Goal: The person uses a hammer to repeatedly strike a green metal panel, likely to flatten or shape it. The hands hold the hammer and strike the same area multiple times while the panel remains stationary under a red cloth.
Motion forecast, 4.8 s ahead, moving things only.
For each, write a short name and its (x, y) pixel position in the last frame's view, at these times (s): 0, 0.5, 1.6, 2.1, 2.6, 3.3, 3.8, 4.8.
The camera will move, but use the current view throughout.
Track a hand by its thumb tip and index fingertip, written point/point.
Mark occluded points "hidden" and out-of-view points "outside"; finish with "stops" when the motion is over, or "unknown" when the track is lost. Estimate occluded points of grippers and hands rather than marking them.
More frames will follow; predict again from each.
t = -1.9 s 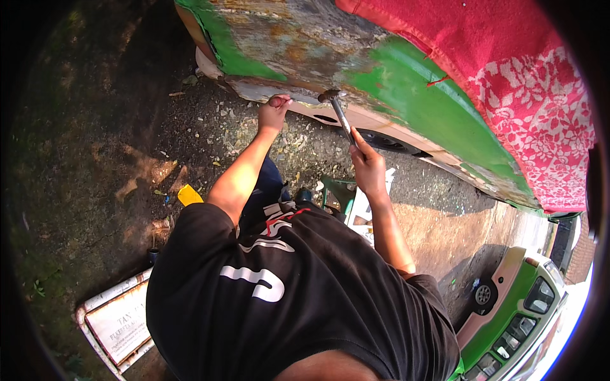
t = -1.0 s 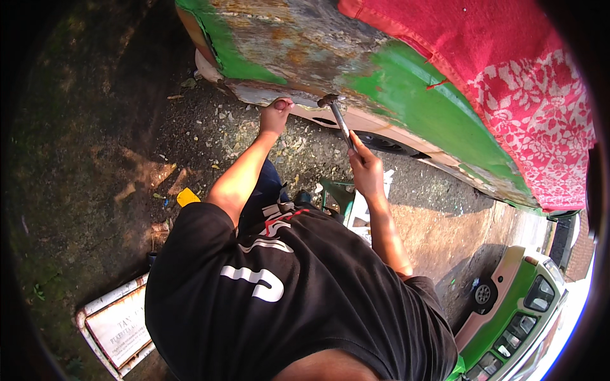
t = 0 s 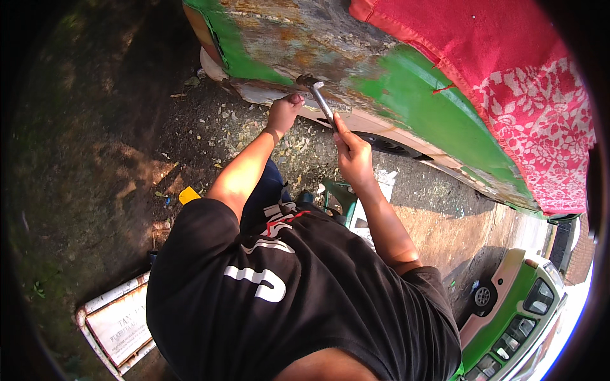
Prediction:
metal-handled hammer: (324, 107) (346, 136) (355, 135) (353, 135) (312, 115) (346, 123) (357, 134) (327, 162)
red-handled screwdriver: (295, 99) (294, 121) (291, 118) (289, 113) (288, 103) (285, 112) (300, 124) (303, 122)
left hand: (304, 102)/(301, 100) (300, 122)/(300, 116) (299, 118)/(298, 114) (298, 112)/(295, 108) (296, 102)/(295, 101) (296, 111)/(294, 109) (304, 124)/(307, 118) (307, 120)/(311, 115)
right hand: (336, 138)/(335, 117) (355, 164)/(357, 147) (363, 161)/(366, 144) (360, 162)/(363, 146) (328, 143)/(325, 122) (353, 153)/(356, 135) (363, 162)/(367, 146) (333, 180)/(333, 164)

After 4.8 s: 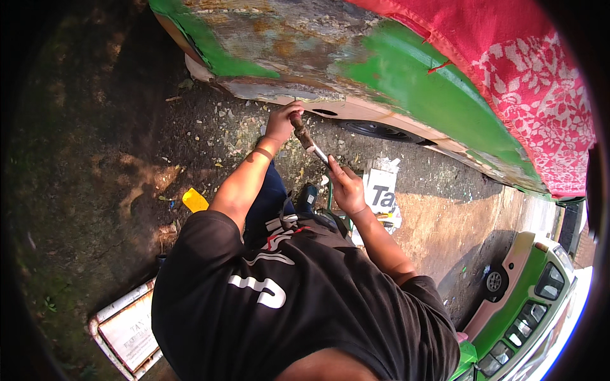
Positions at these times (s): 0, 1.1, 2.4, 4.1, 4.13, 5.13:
metal-handled hammer: (321, 155) (315, 148) (346, 143) (355, 140) (357, 139) (363, 143)
red-handled screwdriver: (295, 115) (291, 112) (289, 120) (275, 105) (275, 105) (296, 122)
left hand: (299, 113)/(302, 108) (297, 111)/(299, 106) (296, 118)/(297, 113) (291, 102)/(291, 100) (290, 104)/(290, 102) (295, 127)/(302, 116)
right hand: (329, 174)/(327, 157) (327, 170)/(324, 152) (348, 167)/(353, 150) (354, 159)/(356, 157) (356, 160)/(358, 157) (367, 165)/(368, 162)

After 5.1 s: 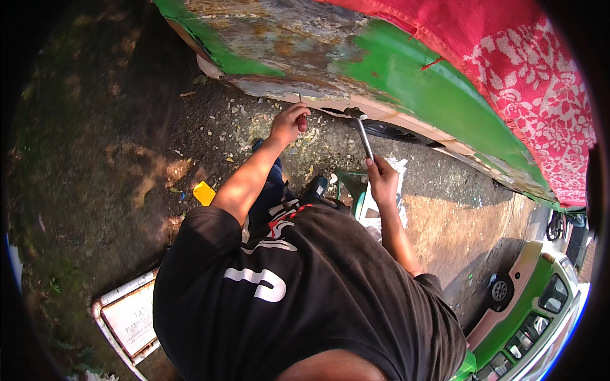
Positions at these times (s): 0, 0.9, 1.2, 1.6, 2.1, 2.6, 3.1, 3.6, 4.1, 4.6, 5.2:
metal-handled hammer: (365, 140) (359, 142) (358, 140) (357, 140) (356, 138) (293, 92) (290, 93) (325, 108) (342, 124) (343, 126) (293, 93)
red-handled screwdriver: (301, 118) (276, 99) (276, 96) (276, 92) (276, 92) (278, 90) (278, 90) (282, 108) (276, 105) (277, 102) (283, 88)
left hand: (300, 123)/(307, 112) (287, 96)/(286, 95) (288, 94)/(286, 94) (288, 92)/(285, 91) (287, 91)/(284, 91) (290, 90)/(288, 90) (290, 88)/(288, 88) (293, 105)/(291, 101) (288, 102)/(286, 99) (289, 99)/(286, 97) (290, 89)/(289, 89)
right hand: (368, 161)/(370, 159) (362, 163)/(366, 161) (361, 162)/(364, 160) (361, 161)/(364, 160) (361, 160)/(364, 158) (315, 117)/(310, 97) (313, 112)/(302, 93) (337, 134)/(337, 116) (350, 149)/(352, 133) (352, 152)/(354, 136) (312, 113)/(307, 95)

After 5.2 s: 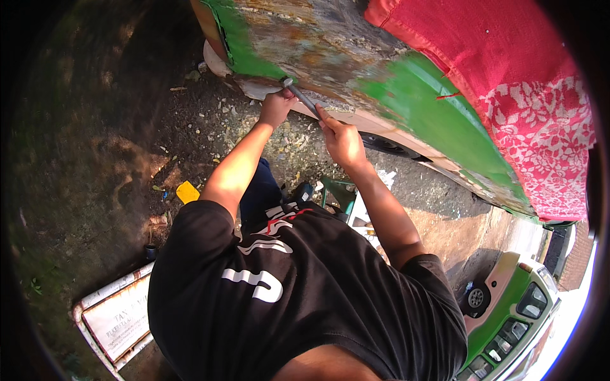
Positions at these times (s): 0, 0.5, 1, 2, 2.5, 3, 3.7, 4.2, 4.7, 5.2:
metal-handled hammer: (307, 102) (314, 111) (342, 129) (349, 126) (341, 121) (338, 120) (315, 106) (316, 100) (330, 105) (349, 125)
red-handled screwdriver: (288, 94) (290, 110) (281, 106) (275, 95) (287, 91) (287, 89) (291, 88) (296, 92) (285, 117) (280, 114)
left hand: (296, 96)/(294, 95) (300, 115)/(297, 113) (292, 104)/(290, 103) (290, 97)/(286, 97) (296, 94)/(291, 94) (297, 93)/(293, 93) (302, 94)/(297, 92) (304, 96)/(299, 95) (293, 118)/(289, 117) (290, 111)/(288, 108)
right hand: (323, 124)/(320, 105) (329, 139)/(327, 121) (351, 158)/(353, 139) (357, 154)/(359, 136) (350, 151)/(352, 132) (347, 148)/(349, 129) (330, 133)/(329, 117) (333, 128)/(332, 109) (340, 135)/(342, 117) (357, 155)/(360, 136)

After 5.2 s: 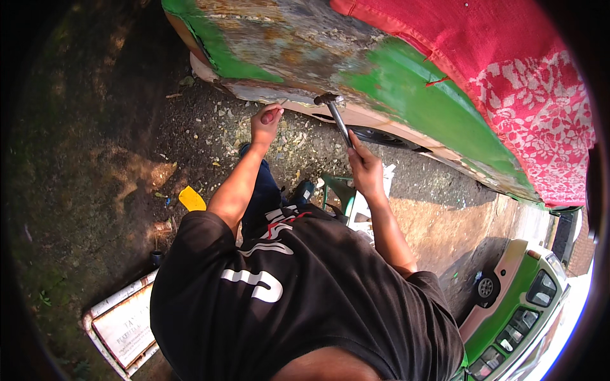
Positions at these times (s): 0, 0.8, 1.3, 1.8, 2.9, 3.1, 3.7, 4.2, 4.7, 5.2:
metal-handled hammer: (339, 121) (317, 115) (305, 101) (323, 135) (350, 149) (350, 151) (364, 151) (370, 152) (358, 152) (356, 149)
red-handled screwdriver: (272, 114) (280, 95) (287, 92) (281, 110) (298, 122) (301, 125) (321, 118) stops
left hand: (282, 111)/(280, 108) (287, 99)/(285, 96) (289, 98)/(285, 96) (284, 111)/(287, 108) (297, 125)/(300, 120) (302, 126)/(302, 122) (312, 115)/(316, 112) stops
right hand: (350, 151)/(351, 132) (331, 144)/(331, 124) (320, 130)/(318, 111) (332, 161)/(332, 145) (355, 174)/(358, 160) (355, 176)/(358, 161) (354, 172)/(360, 157) (357, 169)/(361, 156) (350, 168)/(354, 156) (353, 165)/(357, 153)

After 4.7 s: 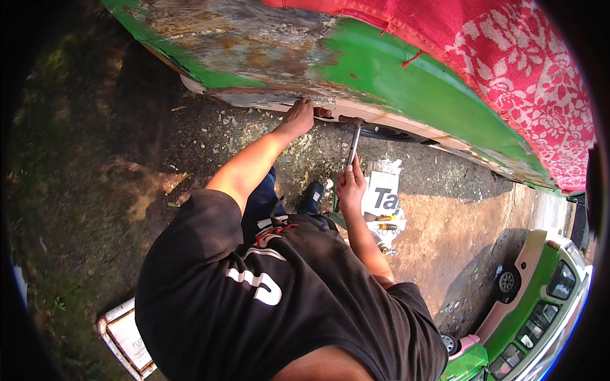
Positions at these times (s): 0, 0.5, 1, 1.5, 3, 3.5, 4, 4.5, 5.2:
metal-handled hammer: (354, 148) (352, 144) (359, 149) (364, 149) (357, 134) (353, 131) (352, 131) (353, 131) (353, 137)
red-handled screwdriver: (317, 111) (317, 115) (316, 118) (319, 116) (258, 108) (257, 104) stops
left hand: (307, 111)/(309, 106) (307, 114)/(309, 108) (306, 118)/(310, 112) (308, 116)/(310, 110) (269, 105)/(268, 104) (270, 101)/(267, 102) stops
right hand: (346, 165)/(350, 152) (348, 162)/(353, 149) (356, 167)/(360, 154) (353, 165)/(357, 154) (358, 156)/(360, 141) (354, 153)/(357, 139) (353, 153)/(357, 139) (354, 153)/(356, 139) (354, 159)/(357, 143)

